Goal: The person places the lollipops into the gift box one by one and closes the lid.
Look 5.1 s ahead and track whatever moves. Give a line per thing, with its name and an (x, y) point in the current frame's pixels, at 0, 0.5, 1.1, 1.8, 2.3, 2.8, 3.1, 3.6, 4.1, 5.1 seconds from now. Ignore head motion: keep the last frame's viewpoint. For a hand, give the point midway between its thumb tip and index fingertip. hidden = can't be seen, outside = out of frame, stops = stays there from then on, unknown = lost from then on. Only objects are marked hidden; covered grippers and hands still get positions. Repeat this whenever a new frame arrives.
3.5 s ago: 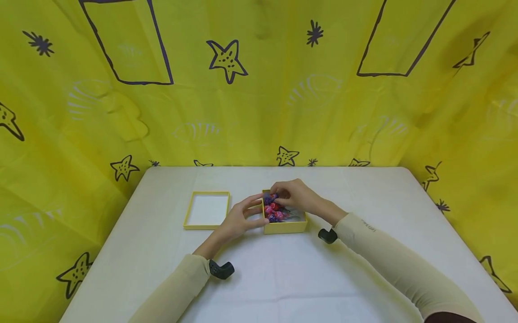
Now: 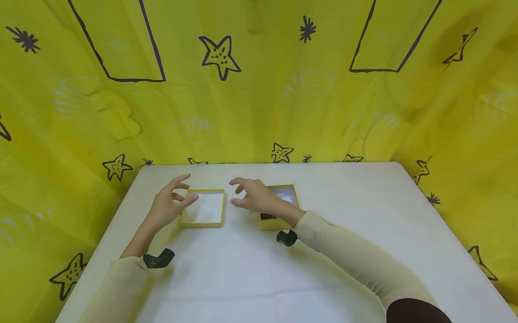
yellow gift box lid: (203, 208) (203, 208) (201, 208) (202, 208) (206, 197) (212, 178) (217, 170) (222, 165) (224, 165) (277, 180)
left hand: (197, 187) (187, 195) (187, 204) (188, 205) (189, 193) (194, 180) (200, 173) (205, 171) (207, 172) (260, 190)
right hand: (234, 193) (226, 200) (224, 203) (225, 203) (229, 191) (237, 174) (241, 166) (245, 161) (248, 163) (300, 183)

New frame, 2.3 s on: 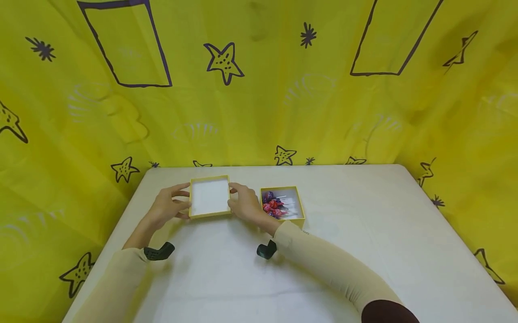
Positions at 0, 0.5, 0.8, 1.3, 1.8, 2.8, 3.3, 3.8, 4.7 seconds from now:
yellow gift box lid: (210, 197) (216, 179) (220, 172) (226, 166) (228, 167) (279, 181) (283, 192) (282, 197) hidden
left hand: (194, 194) (199, 181) (205, 174) (209, 173) (211, 173) (262, 191) (268, 203) (268, 209) unknown
right hand: (233, 192) (241, 176) (244, 168) (248, 163) (251, 165) (302, 185) (307, 200) (306, 207) unknown

